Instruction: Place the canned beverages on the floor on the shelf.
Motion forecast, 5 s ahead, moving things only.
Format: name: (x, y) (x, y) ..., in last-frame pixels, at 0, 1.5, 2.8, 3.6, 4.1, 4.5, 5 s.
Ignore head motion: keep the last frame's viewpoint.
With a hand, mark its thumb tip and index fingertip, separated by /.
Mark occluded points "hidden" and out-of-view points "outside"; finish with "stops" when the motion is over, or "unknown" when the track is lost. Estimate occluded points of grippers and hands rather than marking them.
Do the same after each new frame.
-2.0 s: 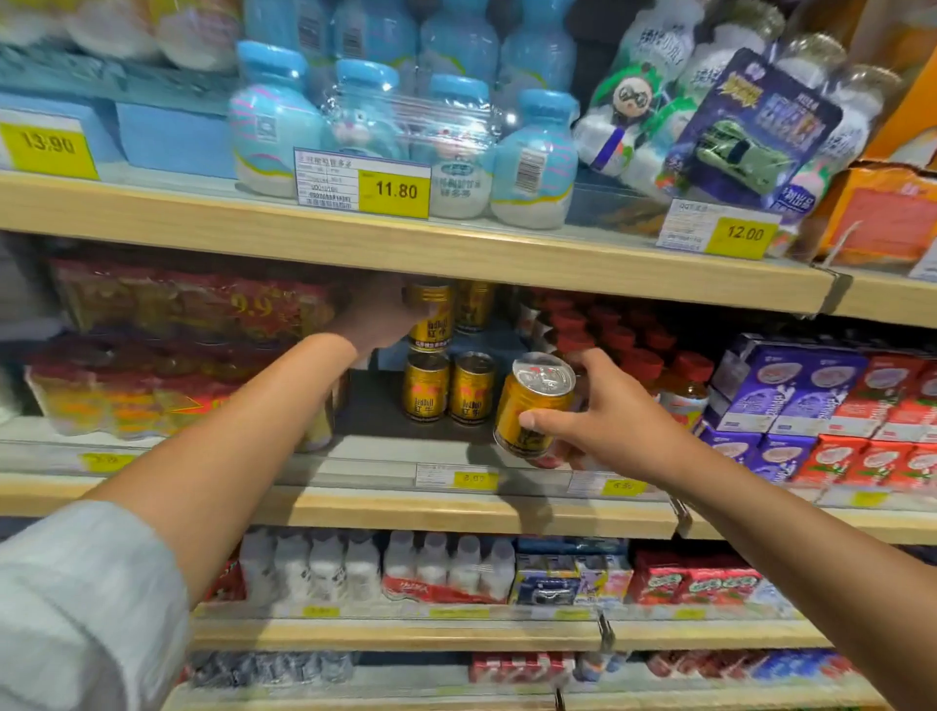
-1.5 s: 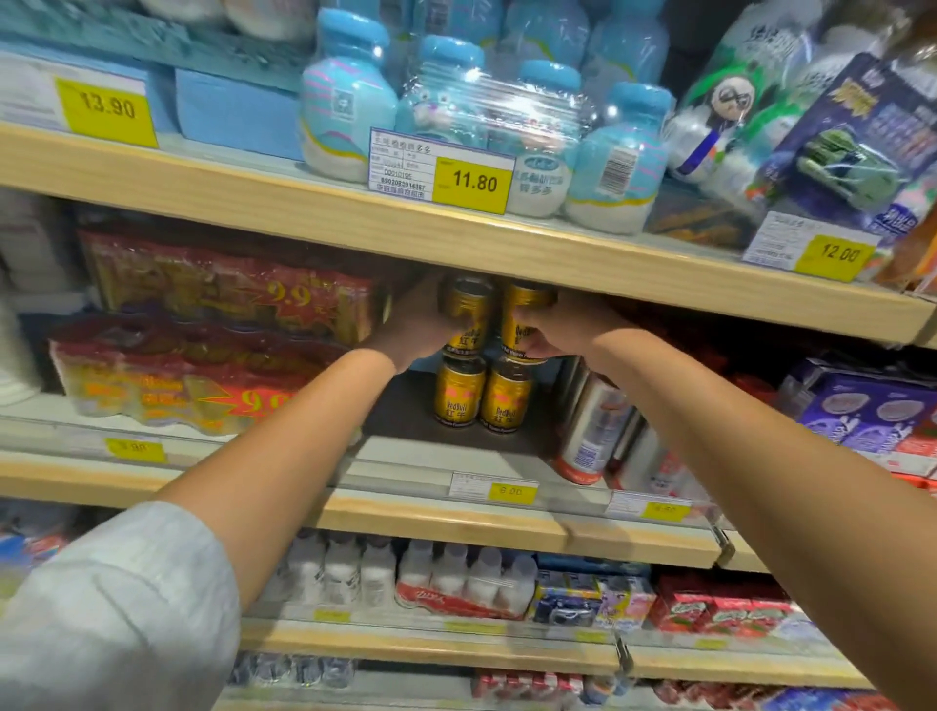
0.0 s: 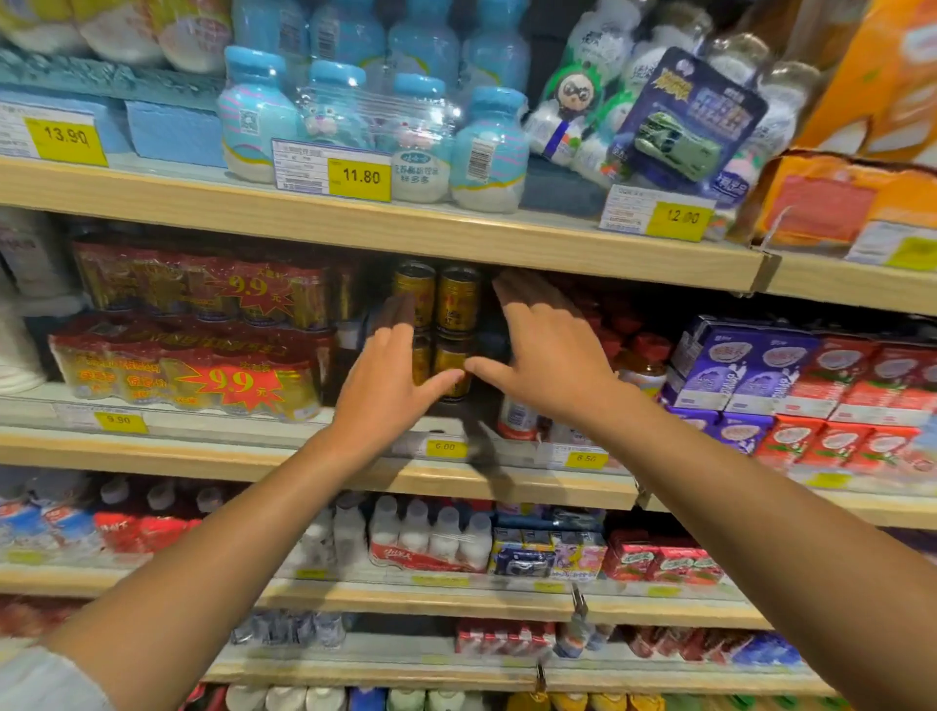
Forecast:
gold drink can: hidden outside outside outside (662, 565) (405, 410) (392, 389)
gold drink can: hidden outside outside outside outside (622, 553) (484, 409)
left hand: (459, 368)/(414, 350) outside outside outside (697, 578)/(670, 513) (435, 408)/(406, 366) (419, 385)/(383, 384)
right hand: (465, 358)/(506, 327) outside outside outside outside/(906, 664) (601, 571)/(632, 498) (464, 411)/(499, 369)

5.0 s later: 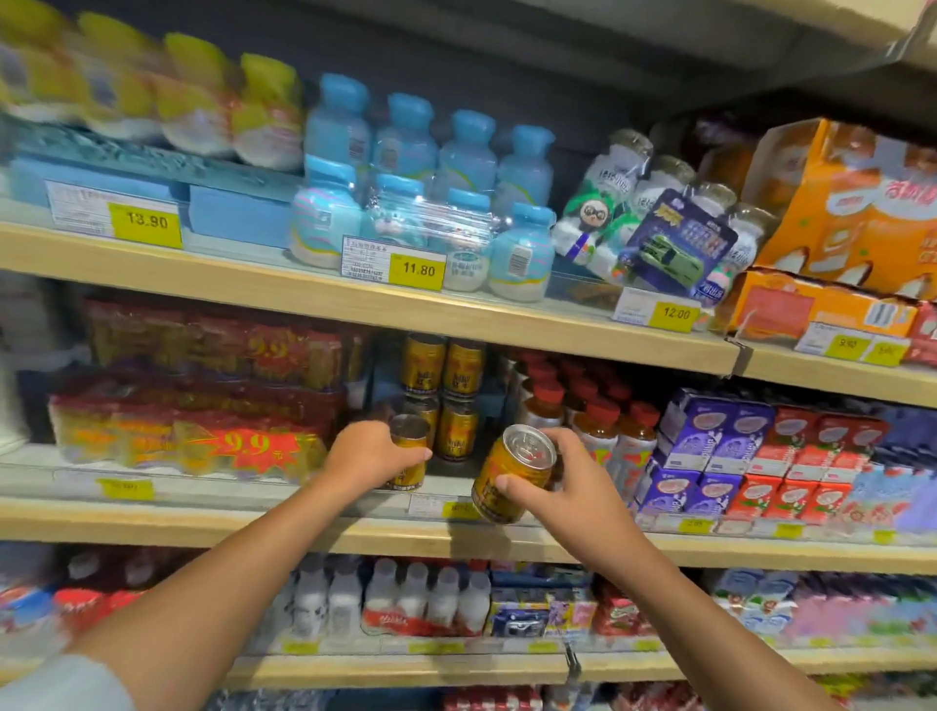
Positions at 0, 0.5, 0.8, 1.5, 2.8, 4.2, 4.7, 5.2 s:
gold drink can: (514, 474) (454, 457) (454, 454) (453, 449) hidden hidden hidden hidden
left hand: (435, 447)/(396, 445) (393, 463)/(389, 457) (406, 459)/(392, 443) (417, 453)/(393, 426) outside outside outside outside/(924, 709)
right hand: (499, 477)/(525, 437) (440, 459)/(452, 455) (451, 452)/(454, 421) (446, 462)/(462, 422) outside outside outside outside

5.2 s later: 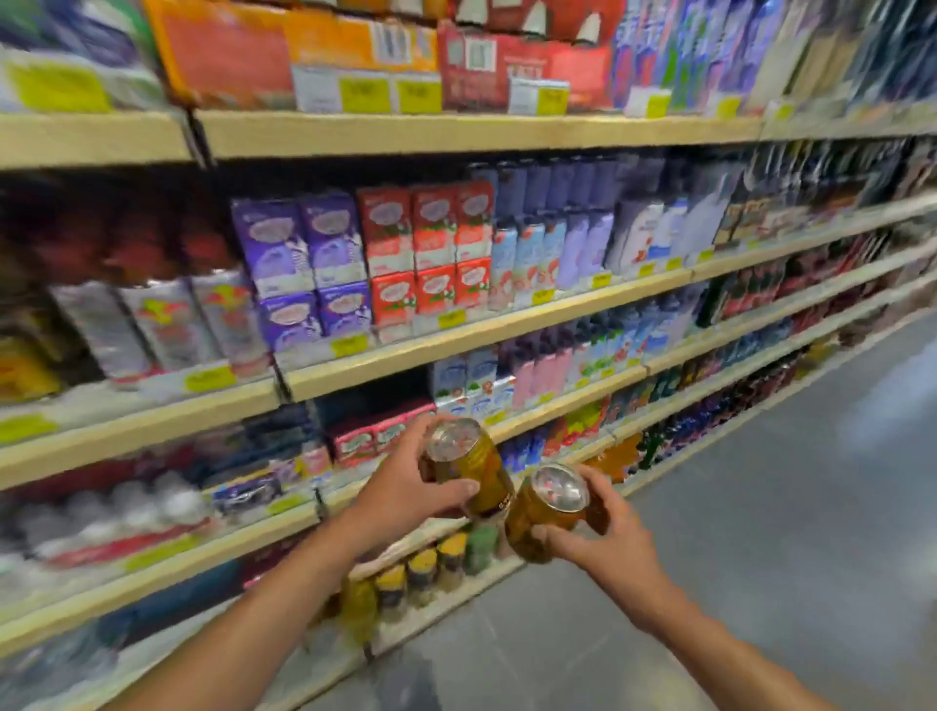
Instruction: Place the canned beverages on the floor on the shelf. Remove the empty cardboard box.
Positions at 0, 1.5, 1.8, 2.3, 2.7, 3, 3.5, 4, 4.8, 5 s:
gold drink can: (468, 466) outside outside outside outside outside outside outside outside hidden
gold drink can: (546, 513) outside outside outside outside outside outside outside hidden hidden
left hand: (478, 488)/(463, 427) outside outside outside outside outside outside outside unknown
right hand: (537, 540)/(555, 480) outside/(6, 290) outside outside outside outside outside outside unknown

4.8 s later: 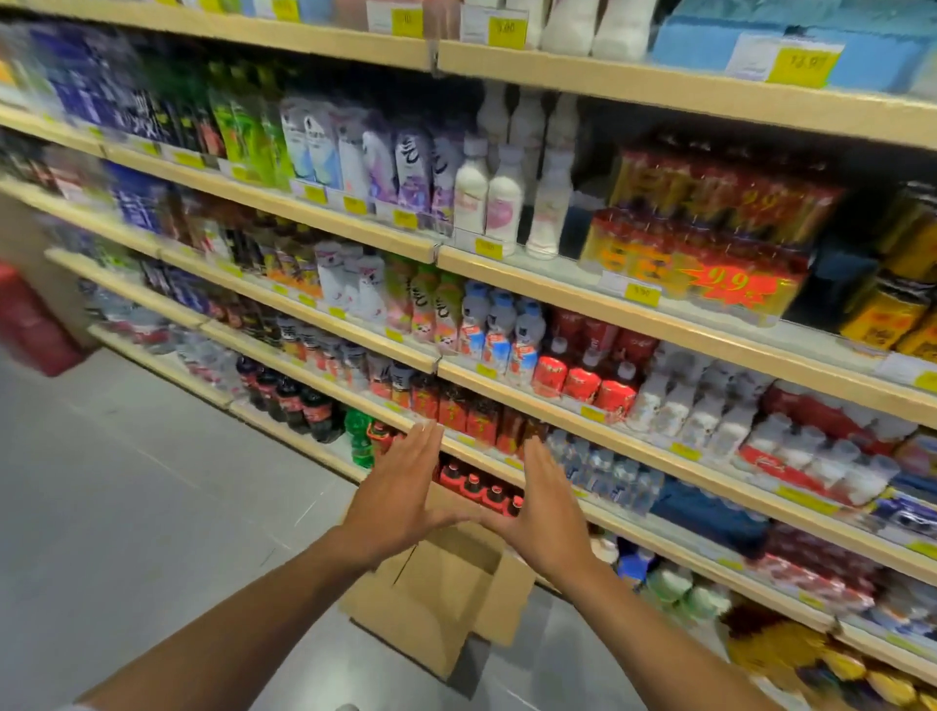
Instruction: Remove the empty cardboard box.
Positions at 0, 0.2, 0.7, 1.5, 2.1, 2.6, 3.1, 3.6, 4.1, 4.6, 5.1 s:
empty cardboard box: (439, 583) (439, 583) (439, 583) (428, 558) (428, 556) (493, 567) outside hidden hidden hidden hidden
left hand: (477, 510)/(440, 419) (419, 499)/(405, 427) (371, 560)/(372, 518) (374, 588)/(379, 586) (362, 569)/(369, 571) (399, 560)/(408, 567) outside unknown
right hand: (463, 504)/(532, 429) (429, 492)/(493, 439) (422, 581)/(466, 542) (437, 621)/(436, 624) (437, 628)/(432, 628) (471, 693)/(469, 685) outside unknown

